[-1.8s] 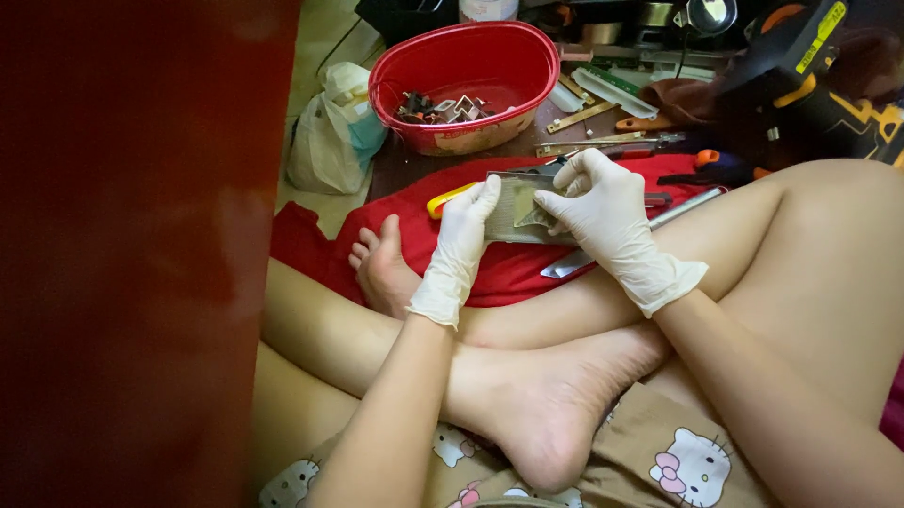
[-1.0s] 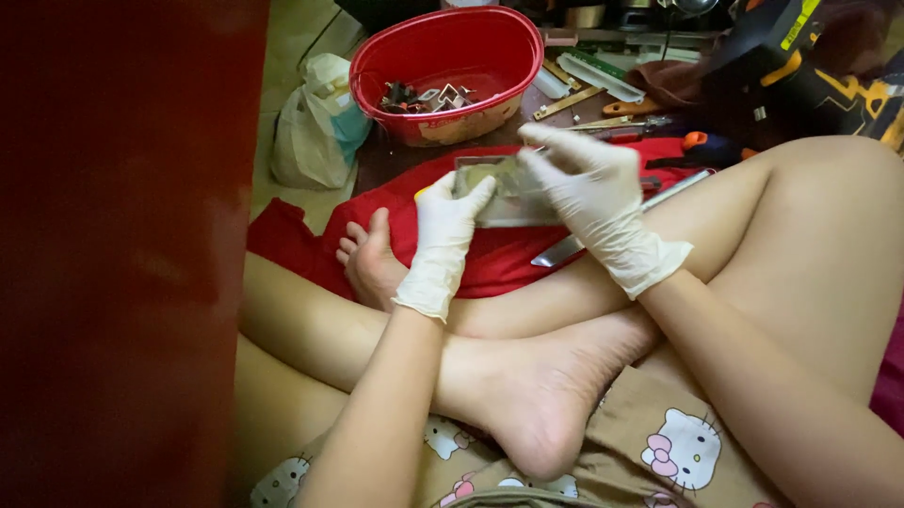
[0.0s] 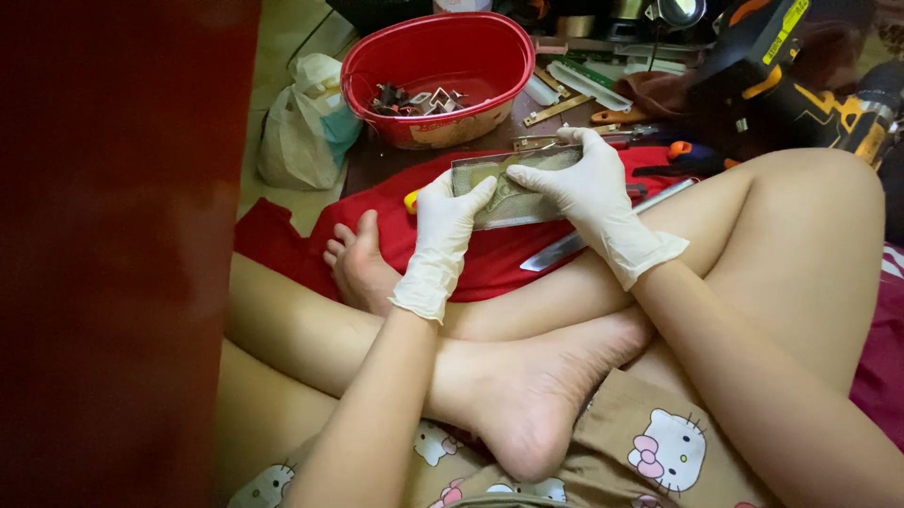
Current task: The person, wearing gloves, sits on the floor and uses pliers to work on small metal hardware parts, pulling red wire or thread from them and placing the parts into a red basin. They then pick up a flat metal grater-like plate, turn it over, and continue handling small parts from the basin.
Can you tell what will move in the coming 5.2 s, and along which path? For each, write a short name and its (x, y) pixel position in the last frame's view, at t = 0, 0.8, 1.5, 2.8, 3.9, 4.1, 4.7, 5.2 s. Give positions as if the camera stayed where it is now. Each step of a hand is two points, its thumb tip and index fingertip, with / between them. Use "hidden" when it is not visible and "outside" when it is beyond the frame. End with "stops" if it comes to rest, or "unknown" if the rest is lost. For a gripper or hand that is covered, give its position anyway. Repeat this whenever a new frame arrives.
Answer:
right hand: (516, 168)/(563, 128) (505, 179)/(552, 133) (504, 180)/(546, 134) (503, 183)/(537, 147) stops

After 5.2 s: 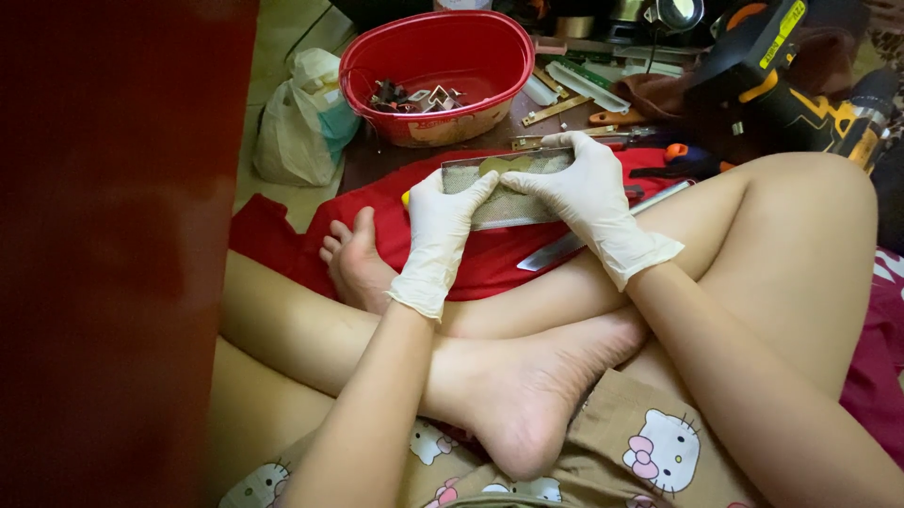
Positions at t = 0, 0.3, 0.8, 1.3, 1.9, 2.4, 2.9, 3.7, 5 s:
flat rectangular metal plate: (510, 189) (508, 187) (507, 187) (507, 185) (507, 188) (520, 182) (515, 194) (502, 218) (518, 200)
small piece of sandpaper: (503, 169) (501, 169) (500, 174) (499, 175) (496, 178) (494, 182) (503, 190) (499, 219) (510, 189)
left hand: (503, 172)/(483, 171) (502, 172)/(483, 170) (502, 174)/(482, 170) (511, 172)/(484, 171) (502, 174)/(480, 171) (492, 179)/(483, 171) (497, 190)/(489, 178) (509, 199)/(466, 198) (459, 170)/(479, 180)
right hand: (499, 181)/(539, 145) (499, 181)/(540, 145) (502, 172)/(539, 145) (499, 172)/(534, 142) (499, 175)/(537, 146) (506, 168)/(553, 125) (525, 130)/(592, 77) (490, 237)/(498, 204) (517, 201)/(522, 188)

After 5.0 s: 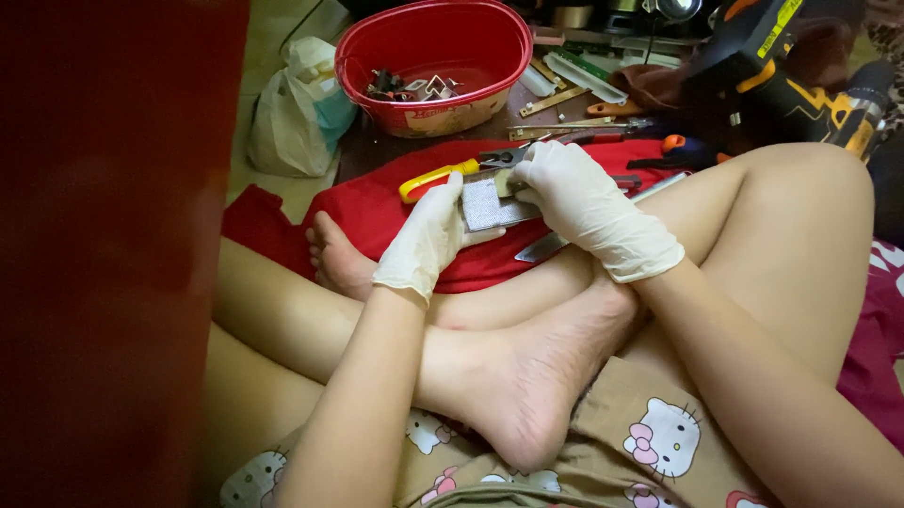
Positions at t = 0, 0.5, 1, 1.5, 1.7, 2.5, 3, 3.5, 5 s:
flat rectangular metal plate: (514, 195) (529, 195) (513, 182) (523, 186) (518, 179) (530, 175) stops
small piece of sandpaper: (507, 183) (502, 199) (490, 202) (494, 193) (504, 188) (501, 179) (500, 181) hidden hidden
left hand: (455, 164)/(475, 175) (481, 162)/(513, 184) (453, 153)/(475, 173) (469, 157)/(490, 180) (455, 159)/(479, 179) (488, 161)/(496, 181) (497, 161)/(500, 184) (477, 159)/(483, 178) (477, 168)/(486, 185)
right hand: (514, 196)/(518, 183) (504, 190)/(502, 199) (500, 202)/(496, 204) (501, 198)/(496, 199) (511, 193)/(510, 194) (515, 186)/(490, 170) (512, 191)/(487, 163) (512, 192)/(486, 154) (496, 211)/(479, 174)

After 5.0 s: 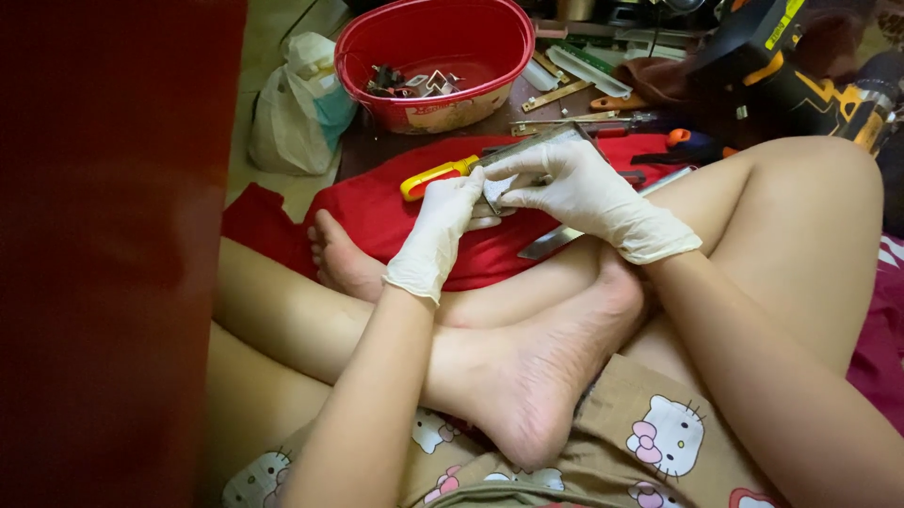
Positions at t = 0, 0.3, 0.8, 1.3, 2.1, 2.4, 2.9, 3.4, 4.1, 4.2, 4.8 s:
flat rectangular metal plate: (531, 167) (530, 167) (542, 160) (578, 138) (585, 122) (607, 115) (636, 135) (617, 154) (614, 154) stops
small piece of sandpaper: hidden hidden hidden (605, 154) (611, 141) (613, 135) (633, 143) (610, 160) (608, 152) (608, 152) (596, 153)
left hand: (480, 166)/(489, 183) (480, 168)/(487, 184) (508, 192)/(497, 171) (565, 173)/(546, 148) (560, 165)/(475, 120) (608, 162)/(592, 124) (620, 178)/(616, 124) (626, 194)/(612, 149) (623, 192)/(607, 156) (623, 193)/(608, 156) (612, 185)/(593, 148)
right hand: (499, 208)/(481, 171) (507, 198)/(493, 173) (518, 202)/(515, 189) (584, 143)/(594, 132) (571, 150)/(574, 159) (613, 127)/(659, 90) (638, 145)/(659, 116) (616, 140)/(627, 137) (623, 131)/(627, 141) (623, 130)/(625, 141) (604, 144)/(611, 134)

